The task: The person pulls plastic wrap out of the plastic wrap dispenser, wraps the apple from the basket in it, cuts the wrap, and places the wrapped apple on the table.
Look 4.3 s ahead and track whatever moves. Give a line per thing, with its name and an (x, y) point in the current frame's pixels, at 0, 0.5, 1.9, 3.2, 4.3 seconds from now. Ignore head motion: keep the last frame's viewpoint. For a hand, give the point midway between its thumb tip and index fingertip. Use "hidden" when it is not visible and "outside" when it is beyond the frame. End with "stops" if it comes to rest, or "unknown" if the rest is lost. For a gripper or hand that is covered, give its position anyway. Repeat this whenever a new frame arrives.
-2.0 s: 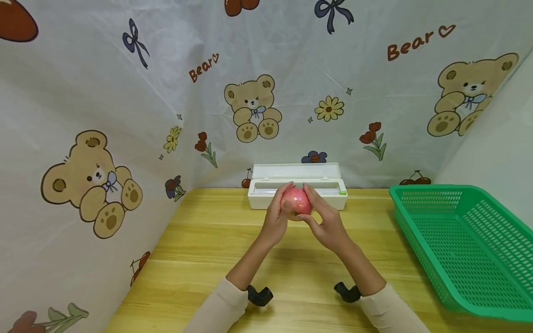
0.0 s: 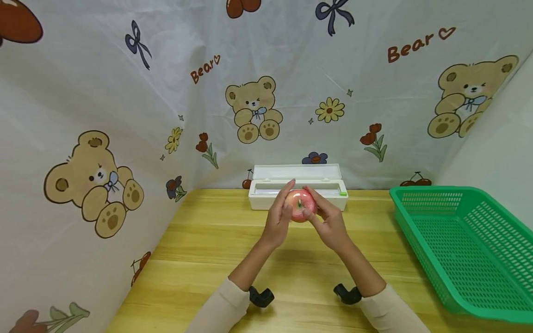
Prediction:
red apple in plastic wrap: (300, 205) (298, 205) (287, 204) (289, 201) (288, 206)
left hand: (297, 192) (297, 195) (282, 191) stops

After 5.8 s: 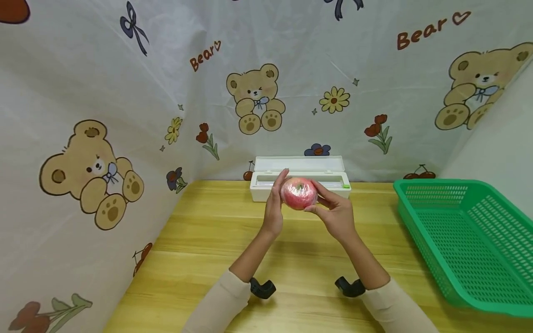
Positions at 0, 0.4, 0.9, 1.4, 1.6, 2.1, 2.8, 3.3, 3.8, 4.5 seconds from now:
red apple in plastic wrap: (298, 193) (303, 192) (301, 192) (300, 193) (301, 196) (302, 203) (304, 218) (304, 226) stops
left hand: (283, 180) (297, 183) (299, 188) (299, 190) (299, 192) (301, 200) (304, 215) (304, 223) (304, 223) (300, 218)
right hand: (312, 195) (317, 193) (316, 195) (313, 196) (312, 198) (311, 204) (312, 221) (313, 227) stops

